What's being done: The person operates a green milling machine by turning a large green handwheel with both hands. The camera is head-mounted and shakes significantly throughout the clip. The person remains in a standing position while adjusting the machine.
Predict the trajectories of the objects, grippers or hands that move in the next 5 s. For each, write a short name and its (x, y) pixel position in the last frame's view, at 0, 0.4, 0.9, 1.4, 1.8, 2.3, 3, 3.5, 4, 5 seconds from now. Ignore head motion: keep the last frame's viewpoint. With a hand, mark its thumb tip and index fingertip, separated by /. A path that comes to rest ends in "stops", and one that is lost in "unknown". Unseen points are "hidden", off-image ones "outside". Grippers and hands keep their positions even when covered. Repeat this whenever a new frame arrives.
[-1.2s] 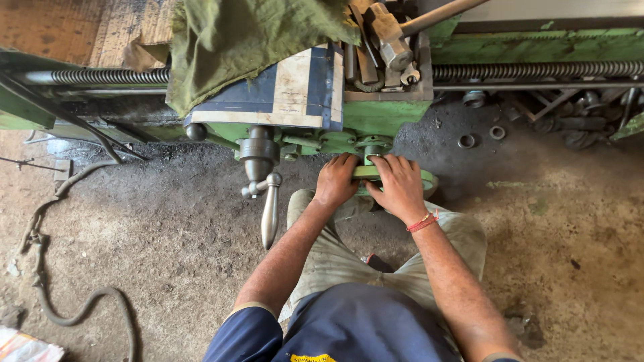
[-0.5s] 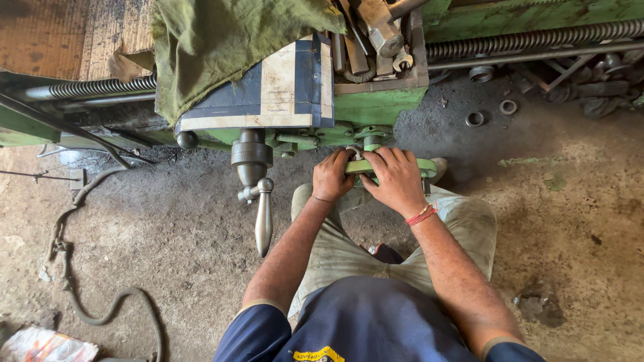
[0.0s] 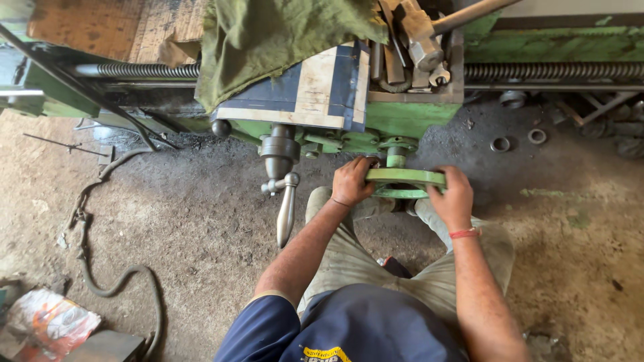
large green handwheel: (404, 182) (410, 183) (408, 182) (406, 182) (403, 184) (399, 185) (392, 189) (377, 188) stops
left hand: (371, 179)/(374, 159) (370, 178)/(374, 161) (367, 180)/(368, 162) (366, 181)/(366, 165) (363, 183)/(365, 166) (363, 183)/(363, 165) (361, 182)/(367, 156) (371, 157)/(376, 155) (370, 164)/(380, 164) (297, 184)/(298, 182)
right hand: (428, 182)/(435, 170) (436, 182)/(445, 180) (433, 180)/(442, 181) (434, 181)/(442, 179) (431, 181)/(440, 176) (427, 185)/(438, 175) (403, 189)/(407, 165) (379, 187)/(388, 169) (370, 194)/(385, 179) (368, 196)/(384, 179)

